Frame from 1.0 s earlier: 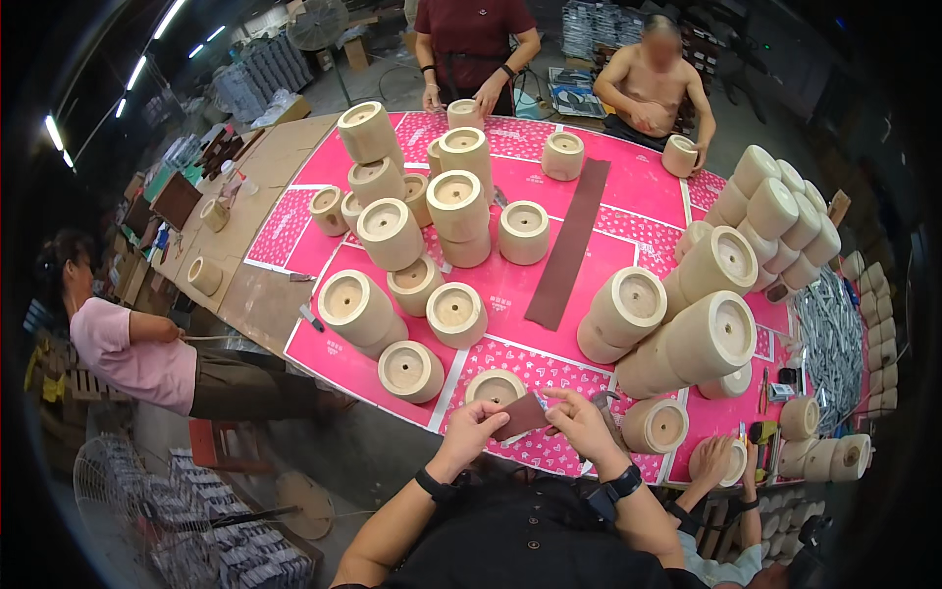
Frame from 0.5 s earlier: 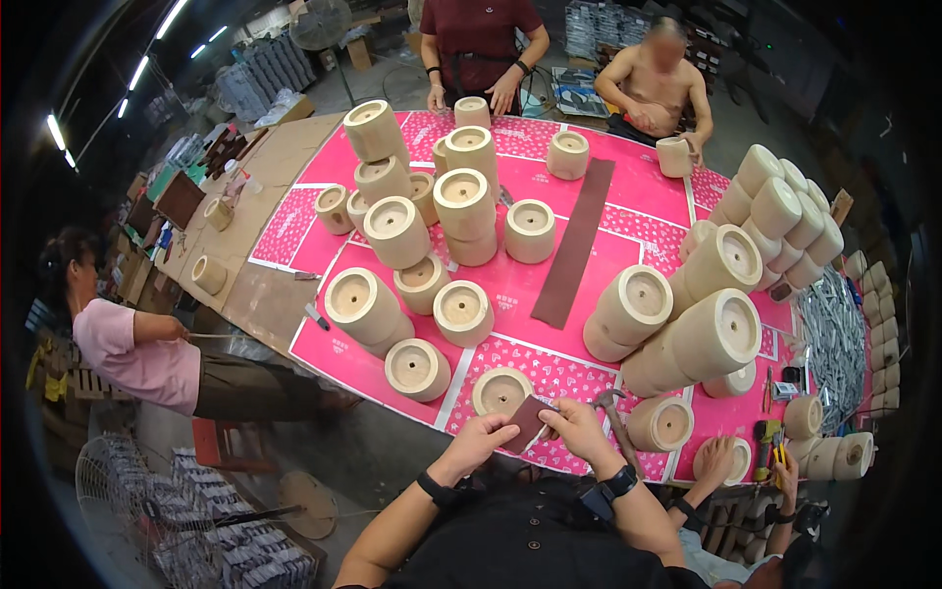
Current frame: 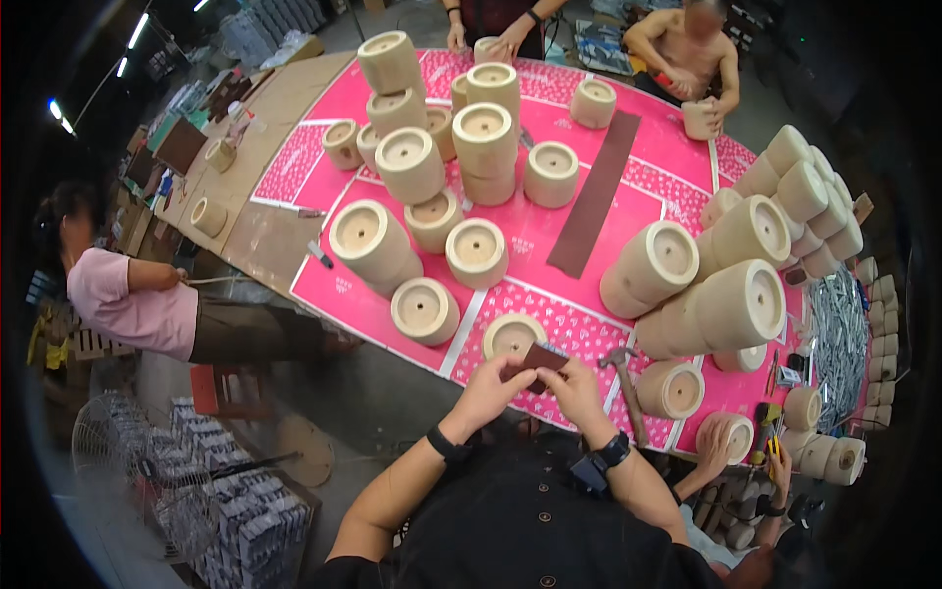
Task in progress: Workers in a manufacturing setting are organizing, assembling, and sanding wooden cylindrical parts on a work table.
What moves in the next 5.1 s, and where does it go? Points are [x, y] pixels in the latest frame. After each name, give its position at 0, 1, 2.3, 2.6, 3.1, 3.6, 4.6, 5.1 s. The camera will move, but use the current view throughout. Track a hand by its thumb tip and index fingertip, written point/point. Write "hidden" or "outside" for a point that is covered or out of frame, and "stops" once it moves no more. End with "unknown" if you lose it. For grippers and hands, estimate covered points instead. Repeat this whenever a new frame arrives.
small brown sandpaper piece: [539, 365] [559, 413] hidden hidden hidden [537, 343] [530, 349] [526, 352]
left hand: [528, 373]/[530, 363] [521, 486]/[548, 448] [463, 395]/[475, 355] [498, 371]/[535, 316] [503, 378]/[528, 320] [532, 385]/[487, 333] stops
right hand: [538, 376]/[538, 368] [562, 410]/[558, 400] [565, 362]/[546, 335] [552, 355]/[538, 338] [532, 384]/[533, 376] [540, 357]/[540, 342] [527, 362]/[518, 350] [528, 359]/[526, 351]

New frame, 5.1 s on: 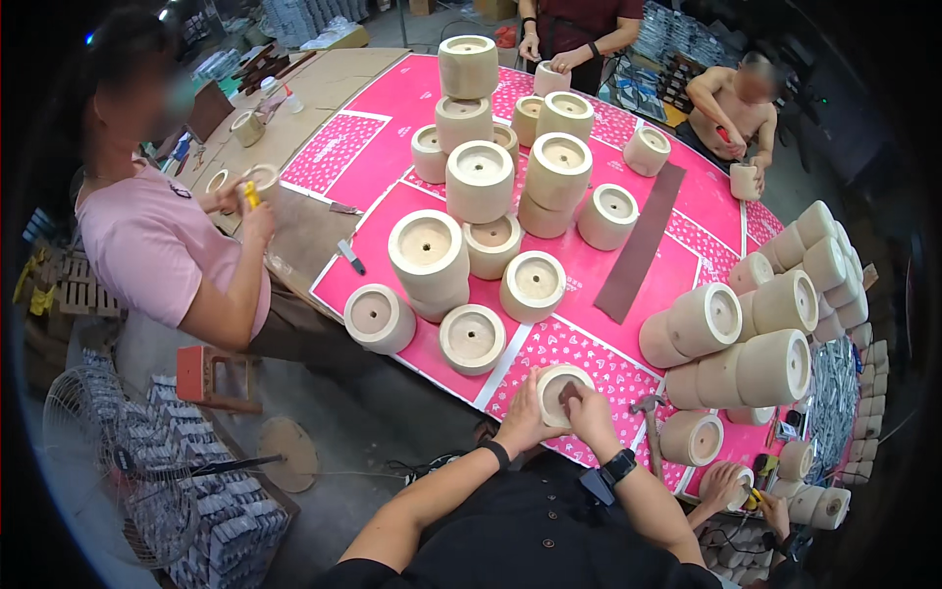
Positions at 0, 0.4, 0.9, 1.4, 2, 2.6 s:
right hand: [570, 400]/[567, 391] [543, 402]/[538, 391] [588, 413]/[587, 403] [573, 413]/[572, 399] [553, 405]/[552, 392] [562, 429]/[568, 425]

